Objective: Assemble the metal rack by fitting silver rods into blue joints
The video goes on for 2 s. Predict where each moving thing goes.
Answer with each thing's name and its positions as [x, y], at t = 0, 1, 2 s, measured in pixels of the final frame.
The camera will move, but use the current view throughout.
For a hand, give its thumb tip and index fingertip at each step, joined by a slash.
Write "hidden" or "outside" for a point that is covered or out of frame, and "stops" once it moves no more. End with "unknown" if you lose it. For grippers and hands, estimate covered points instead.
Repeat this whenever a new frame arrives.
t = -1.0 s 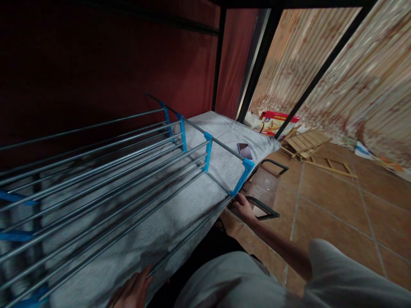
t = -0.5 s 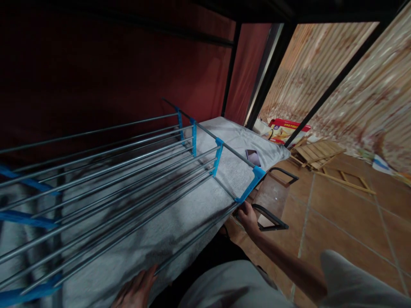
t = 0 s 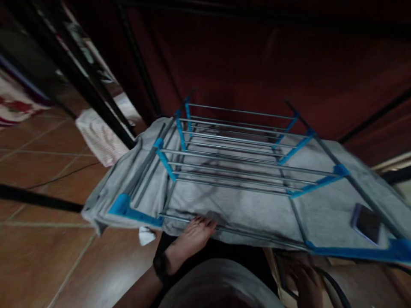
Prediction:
left hand: [210, 232]/[216, 226] [158, 228]/[152, 220] [160, 222]/[159, 218]
right hand: [296, 264]/[292, 261] [233, 238]/[229, 235] [233, 239]/[230, 236]

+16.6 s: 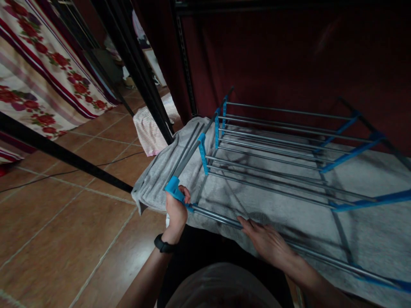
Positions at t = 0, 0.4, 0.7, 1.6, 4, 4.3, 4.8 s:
metal rack with blue joints: [265, 175] [266, 175] [266, 174] [269, 171] hidden hidden [273, 170]
silver metal rod: [284, 164] [284, 164] [284, 164] [284, 164] [265, 173] [277, 149] [293, 157]
right hand: [247, 232]/[237, 220] [246, 232]/[238, 221] [245, 232]/[237, 220] [252, 234]/[249, 232] [264, 160]/[260, 161] [273, 153]/[266, 152] [273, 158]/[276, 161]

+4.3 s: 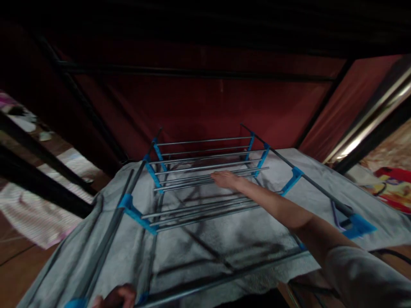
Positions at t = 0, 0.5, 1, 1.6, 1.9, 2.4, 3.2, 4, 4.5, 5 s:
silver metal rod: [215, 179] [225, 184] [226, 187] [228, 188] [229, 189] [230, 191] [229, 191] [228, 190] [221, 184] [220, 185]
right hand: [216, 180]/[211, 180] [214, 190]/[219, 189] [212, 194]/[217, 193] [212, 195]/[218, 193] [213, 195]/[219, 193] [213, 197]/[218, 195] [213, 196]/[218, 195] [212, 197]/[217, 195] [208, 193]/[212, 190] [210, 192]/[211, 188]

